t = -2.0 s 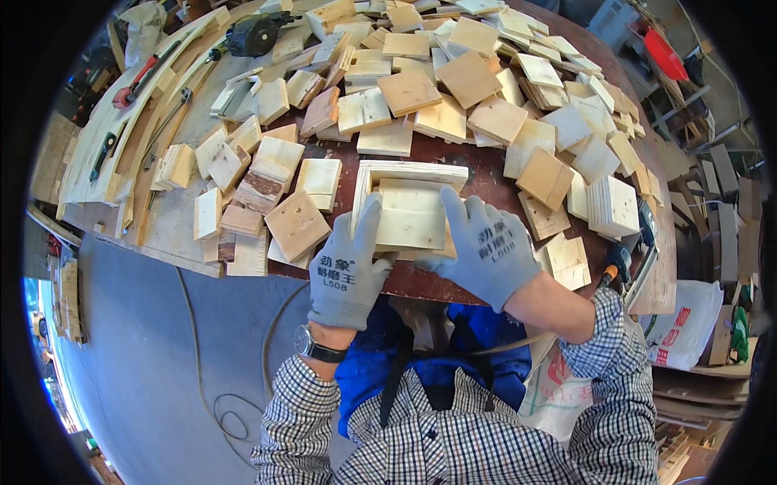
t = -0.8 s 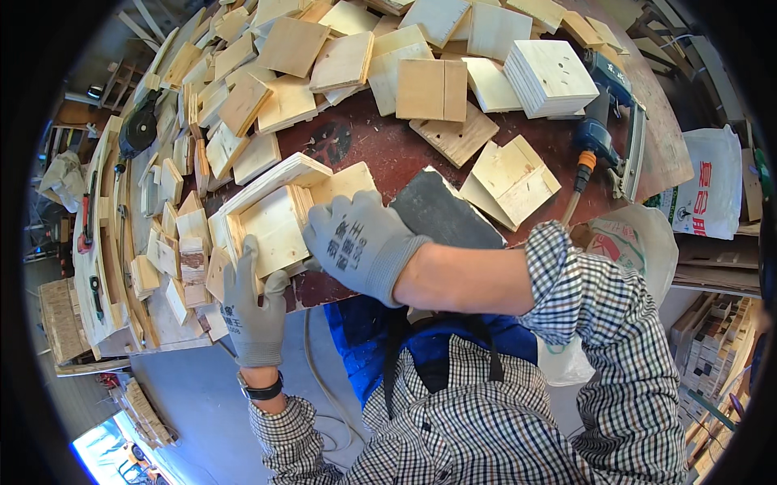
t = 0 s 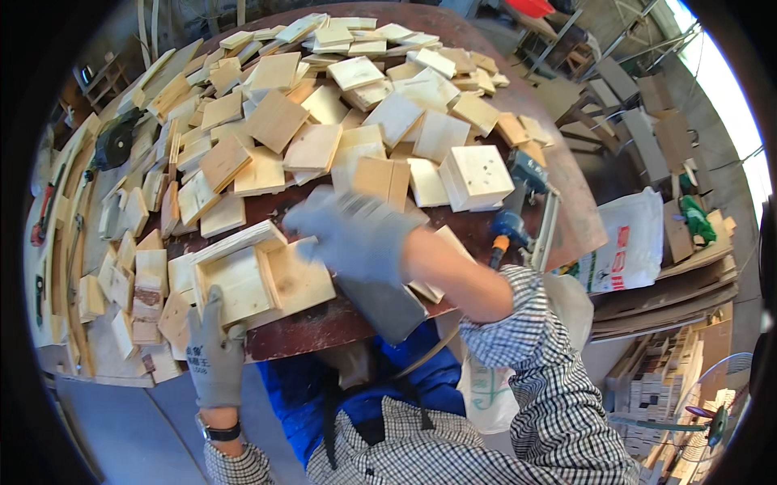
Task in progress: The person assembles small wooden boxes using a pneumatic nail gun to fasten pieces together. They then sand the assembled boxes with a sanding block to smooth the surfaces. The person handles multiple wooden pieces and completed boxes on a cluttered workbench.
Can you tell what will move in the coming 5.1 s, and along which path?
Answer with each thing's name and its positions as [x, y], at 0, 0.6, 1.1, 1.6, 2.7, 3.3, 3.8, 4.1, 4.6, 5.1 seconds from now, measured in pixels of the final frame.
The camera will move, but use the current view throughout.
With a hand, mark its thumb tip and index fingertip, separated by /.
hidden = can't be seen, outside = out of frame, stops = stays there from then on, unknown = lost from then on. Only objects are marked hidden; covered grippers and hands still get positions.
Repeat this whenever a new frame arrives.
whitish square plywood piece: [441, 136] [441, 135] [303, 268] [255, 289] [232, 284] [238, 290] [240, 291] [242, 292] [241, 286] [247, 286]
pale square plywood piece: [356, 162] [356, 162] [356, 162] [356, 162] [356, 162] [356, 162] [356, 162] [356, 162] [359, 177] [331, 184]
stack of plywood squares: [240, 285] [241, 289] [245, 287] hidden hidden [264, 285] [265, 286] [267, 284] [268, 284] hidden
left hand: [233, 328]/[214, 293] [244, 332]/[216, 294] [248, 331]/[221, 294] [243, 336]/[221, 280] [234, 322]/[214, 286] [238, 326]/[211, 283] [241, 329]/[214, 289] [242, 329]/[215, 291] [242, 325]/[216, 284] [255, 329]/[220, 282]
right hand: [308, 245]/[300, 219] [450, 133]/[451, 113] [306, 239]/[317, 237] [268, 318]/[281, 250] [273, 307]/[275, 268] [432, 114]/[433, 91] [366, 180]/[353, 144] [381, 156]/[374, 129] [388, 194]/[355, 153] [387, 204]/[350, 157]

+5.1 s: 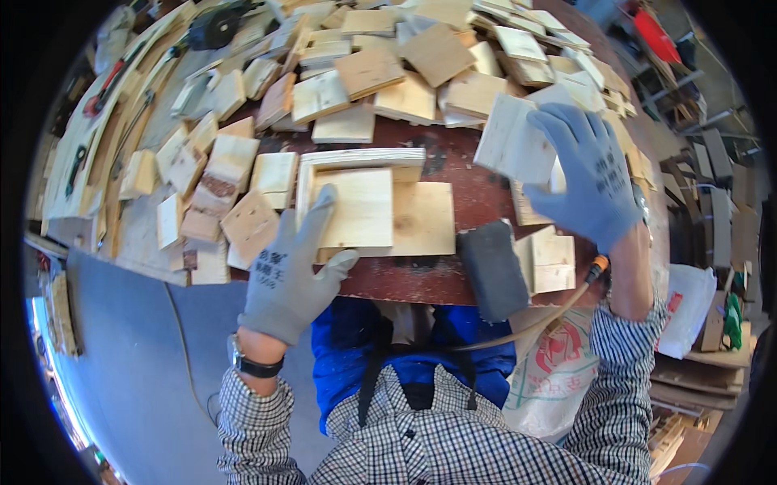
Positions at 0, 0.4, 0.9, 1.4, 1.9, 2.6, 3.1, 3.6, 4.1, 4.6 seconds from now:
pale square plywood piece: [517, 141] [342, 210] [348, 202] [352, 198] [369, 192] [368, 200] stops
stack of plywood squares: hidden hidden hidden [350, 235] [373, 200] [369, 212] [376, 208] [375, 237] [371, 235] [372, 231]
left hand: [350, 257]/[328, 193] [356, 250]/[314, 183] [345, 242]/[316, 183] [354, 250]/[335, 170] [377, 242]/[366, 139] [361, 246]/[368, 145] [377, 242]/[387, 144] [364, 180]/[385, 124] [363, 217]/[380, 180] [367, 244]/[372, 178]
right hand: [540, 183]/[531, 123] [381, 246]/[365, 193] [376, 242]/[373, 198] [383, 233]/[373, 193] [491, 222]/[492, 177] [378, 252]/[394, 228] [389, 242]/[403, 231] [393, 252]/[416, 206] [381, 251]/[401, 213] [374, 256]/[398, 211]

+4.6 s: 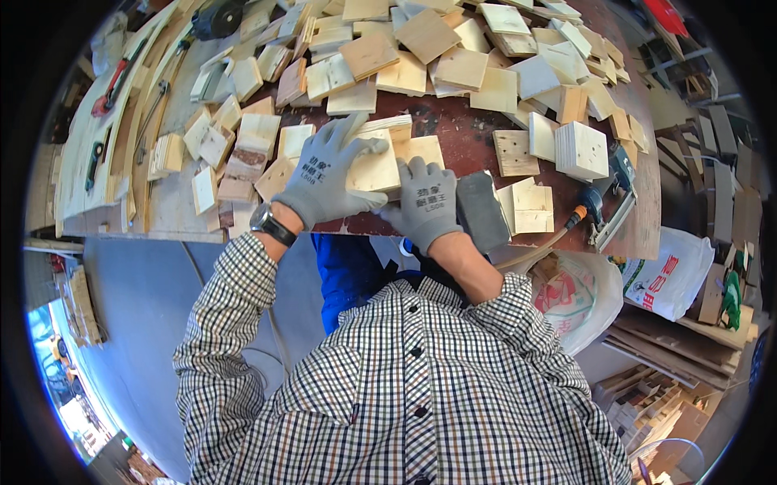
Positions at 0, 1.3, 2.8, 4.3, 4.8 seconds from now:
pale square plywood piece: [373, 162] [359, 162] [346, 170] [350, 170] [337, 167]
stack of plywood squares: [380, 184] [379, 175] [364, 171] [367, 169] [358, 170]
left hand: [376, 195]/[378, 143] [362, 190]/[336, 123] [357, 214]/[342, 167] [359, 210]/[337, 166] [357, 210]/[329, 169]
right hand: [383, 205]/[401, 168] [405, 175]/[412, 151] [351, 223]/[386, 183] [355, 221]/[385, 184] [356, 218]/[377, 189]

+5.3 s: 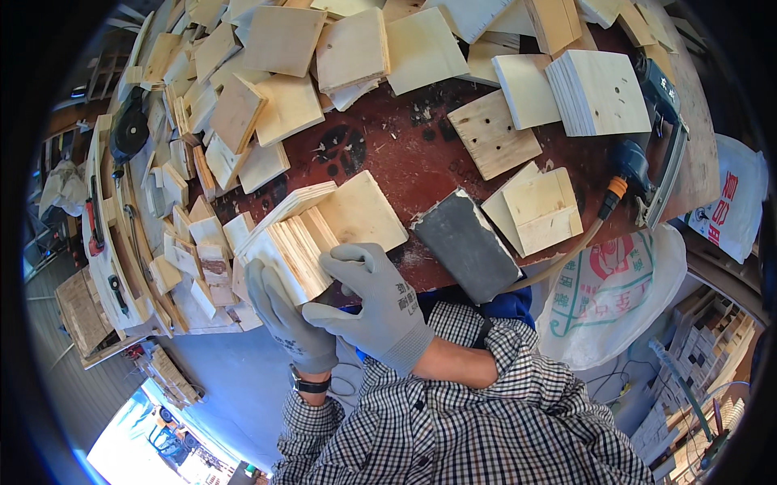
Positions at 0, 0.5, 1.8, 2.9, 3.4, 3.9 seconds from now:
pale square plywood piece: [274, 263] [275, 258] [367, 272] [446, 298] [478, 251] [404, 145]
stack of plywood squares: [300, 252] [300, 250] [341, 264] [387, 289] [419, 230] [362, 152]
yellowish square plywood piece: hidden hidden hidden [362, 292] [337, 274] [318, 280]
left hand: [319, 289]/[267, 270] [328, 286]/[265, 264] [365, 315]/[350, 289] [364, 331]/[372, 291] [324, 307]/[328, 279] [292, 307]/[316, 285]
right hand: [312, 316]/[327, 265] [309, 304]/[324, 256] [404, 281]/[382, 250] [458, 319]/[450, 262] [489, 273]/[490, 211] [413, 147]/[426, 126]

